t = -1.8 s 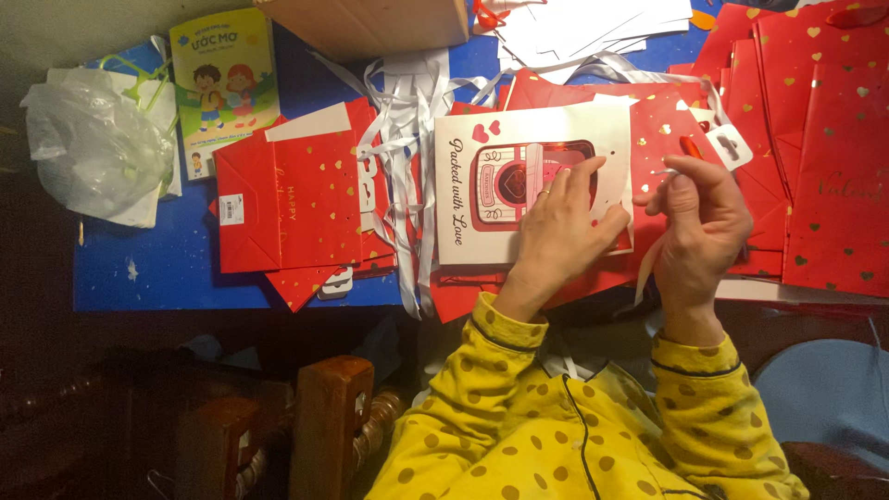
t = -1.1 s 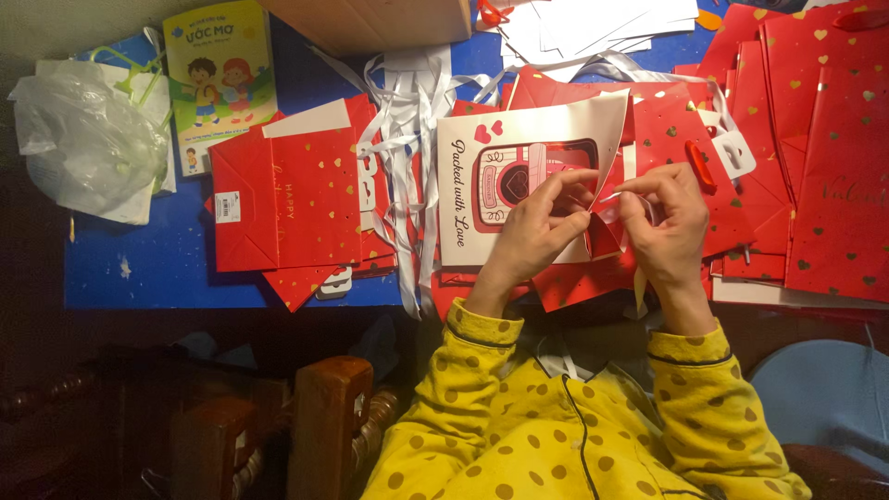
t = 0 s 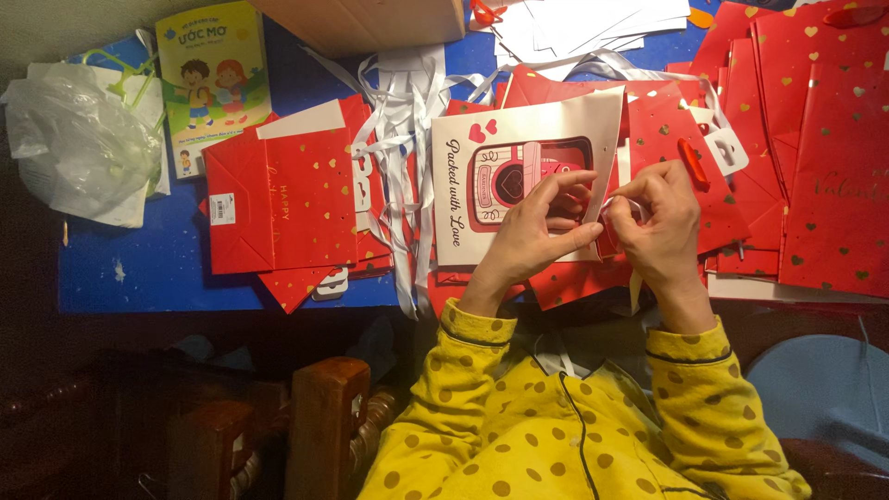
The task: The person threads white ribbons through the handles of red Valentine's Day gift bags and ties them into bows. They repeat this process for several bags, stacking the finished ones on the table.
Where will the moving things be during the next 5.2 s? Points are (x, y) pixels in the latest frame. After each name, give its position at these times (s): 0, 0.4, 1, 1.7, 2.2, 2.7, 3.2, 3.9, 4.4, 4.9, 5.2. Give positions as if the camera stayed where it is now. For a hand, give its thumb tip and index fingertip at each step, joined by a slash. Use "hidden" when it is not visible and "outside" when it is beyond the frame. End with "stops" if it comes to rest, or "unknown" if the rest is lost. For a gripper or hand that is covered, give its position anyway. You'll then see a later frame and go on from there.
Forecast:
white ribbon: (633, 271) (638, 268) (640, 266) (638, 259) (604, 205) (578, 194) (564, 193) (555, 191) (547, 199) (541, 189) (533, 186)
left hand: (600, 230)/(592, 175) (582, 229)/(588, 177) (593, 230)/(593, 179) (564, 191)/(565, 193) (592, 210)/(593, 198) (542, 175)/(550, 175) (555, 187)/(562, 191) (555, 187)/(560, 190) (586, 208)/(587, 203) (578, 207)/(583, 191) (564, 194)/(575, 193)

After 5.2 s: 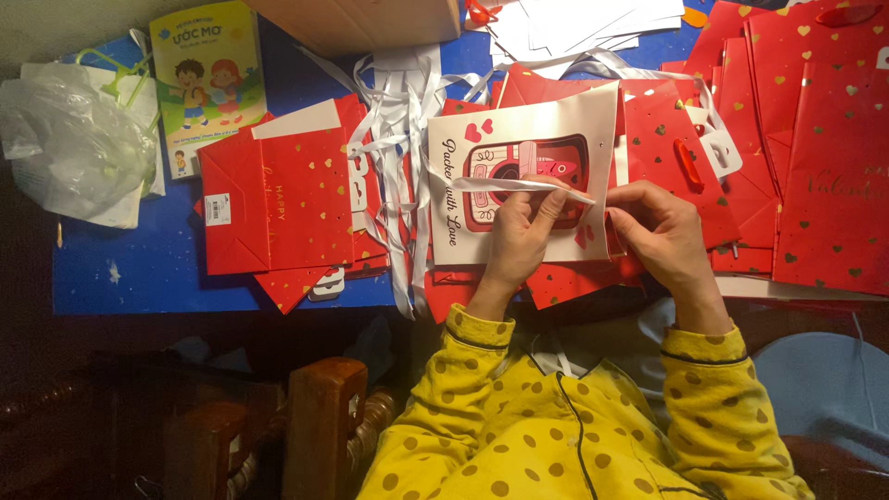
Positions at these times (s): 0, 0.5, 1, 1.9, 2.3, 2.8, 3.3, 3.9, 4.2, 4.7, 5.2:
white ribbon: (529, 185) (525, 183) (535, 185) (540, 199) (516, 195) (536, 196) (557, 214) (583, 238) (588, 240) (592, 227) (591, 244)
left hand: (560, 192)/(571, 191) (544, 186)/(551, 182) (560, 197)/(564, 186) (587, 221)/(586, 212) (534, 204)/(540, 200) (558, 209)/(561, 197) (482, 180)/(500, 171) (597, 220)/(595, 206) (602, 222)/(601, 211) (545, 187)/(563, 189) (608, 217)/(607, 201)
right hand: (612, 212)/(603, 199) (621, 207)/(613, 199) (613, 202)/(616, 180) (613, 196)/(614, 177) (623, 191)/(635, 160) (589, 241)/(585, 228) (612, 234)/(617, 236) (597, 233)/(596, 214) (601, 230)/(598, 218) (604, 235)/(609, 233) (604, 227)/(609, 227)

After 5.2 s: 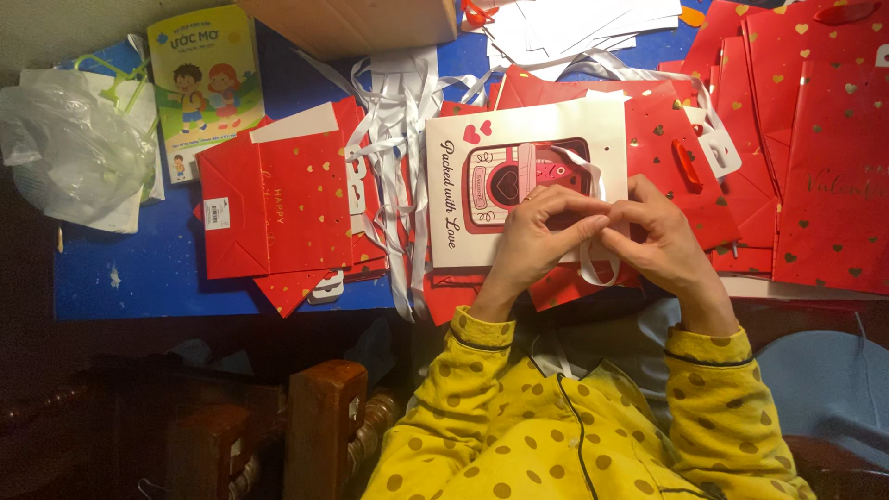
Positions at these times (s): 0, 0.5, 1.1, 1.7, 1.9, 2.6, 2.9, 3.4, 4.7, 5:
white "Packed with Love" gift bag: (526, 183) (526, 183) (528, 182) (532, 183) (534, 183) (540, 182) (536, 182) (523, 176) (518, 162) (520, 162)
white ribbon: (588, 250) (584, 243) (587, 248) (591, 249) (595, 244) (605, 232) (593, 246) (556, 249) (557, 264) (559, 262)
left hand: (604, 224)/(603, 207) (594, 209)/(591, 187) (605, 214)/(603, 203) (609, 208)/(609, 198) (603, 200)/(603, 187) (572, 161)/(576, 126) (587, 164)/(579, 132) (569, 165)/(565, 139) (573, 142)/(581, 129) (580, 144)/(594, 130)
right hand: (600, 232)/(606, 232) (598, 233)/(596, 228) (604, 229)/(600, 222) (606, 229)/(600, 215) (607, 236)/(607, 232) (612, 239)/(611, 239) (624, 224)/(640, 156) (633, 171)/(625, 143) (605, 151)/(609, 110) (606, 155)/(608, 113)

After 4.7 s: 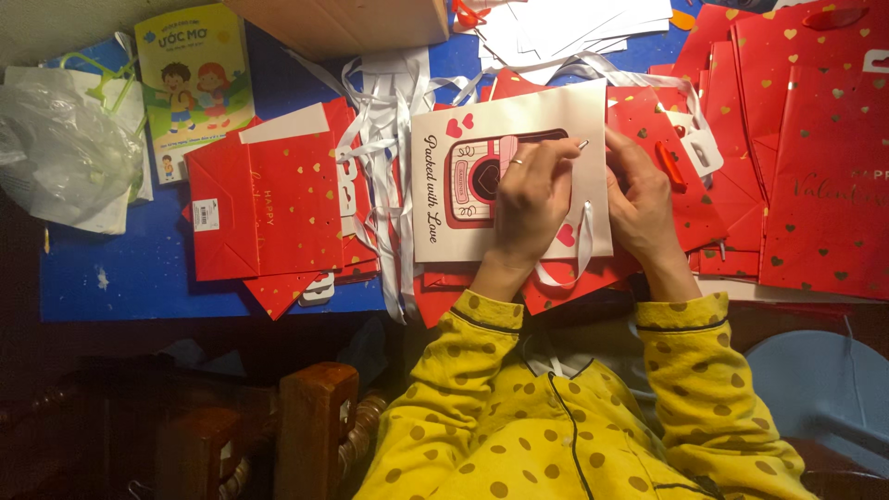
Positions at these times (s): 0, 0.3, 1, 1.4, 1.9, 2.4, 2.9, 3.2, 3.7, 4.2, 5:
white "Packed with Love" gift bag: (511, 176) (513, 177) (513, 196) stops
white ribbon: (550, 279) (552, 278) (543, 286) (548, 269) (553, 262) (549, 258) (548, 253) (562, 175) (552, 177) (552, 177) (560, 233)
left hand: (565, 160)/(573, 147) (572, 162)/(586, 149) (580, 166)/(575, 159) stops
right hand: (597, 167)/(601, 127) (597, 171)/(599, 130) (609, 156)/(609, 160) (613, 160)/(609, 151) (597, 170)/(599, 155) (607, 162)/(605, 152) (598, 165)/(596, 161) (594, 166)/(594, 149) (601, 160)/(600, 149) (618, 149)/(617, 146) (590, 170)/(589, 160)

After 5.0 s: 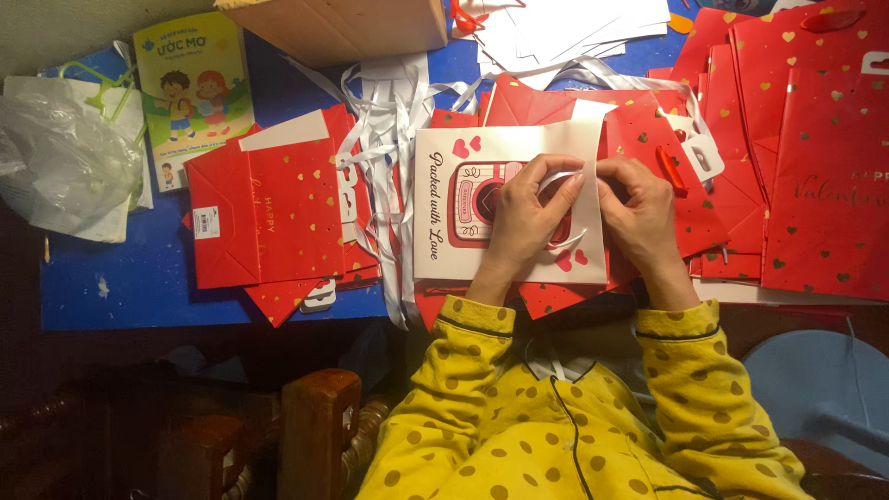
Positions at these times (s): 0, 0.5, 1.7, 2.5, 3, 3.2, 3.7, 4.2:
white ribbon: (561, 243) (558, 179) (566, 187) (569, 188) (567, 191) (567, 190) (570, 186) (574, 186)
left hand: (581, 180)/(579, 167) (604, 199)/(575, 158) (587, 184)/(576, 167) (585, 185)/(579, 161) (578, 188)/(579, 163) (573, 191)/(579, 158) (576, 189)/(578, 160) (582, 188)/(580, 163)
right hand: (591, 180)/(590, 169) (599, 189)/(589, 171) (605, 166)/(607, 159) (593, 176)/(596, 162) (594, 179)/(596, 173) (602, 174)/(607, 171) (591, 182)/(594, 169) (594, 181)/(599, 165)

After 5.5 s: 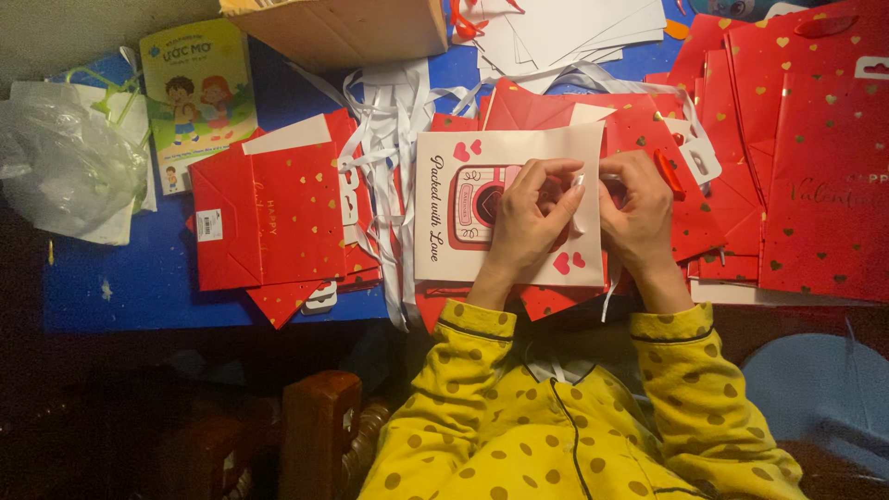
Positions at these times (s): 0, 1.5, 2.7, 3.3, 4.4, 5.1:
white "Packed with Love" gift bag: (508, 206) (495, 205) (539, 187) (552, 203) stops
white ribbon: (576, 186) (585, 190) (624, 186) stops
white ribbon: hidden hidden hidden (367, 198) (553, 235) (593, 269)
left hand: (580, 190)/(578, 166) (563, 206)/(555, 163) (578, 224)/(566, 182) (385, 224)/(369, 201) (516, 263)/(510, 230) (530, 263)/(534, 250)
right hand: (591, 181)/(596, 169) (596, 208)/(579, 177) (597, 191)/(594, 158) (527, 205)/(519, 198) (608, 201)/(571, 204) (721, 220)/(690, 207)

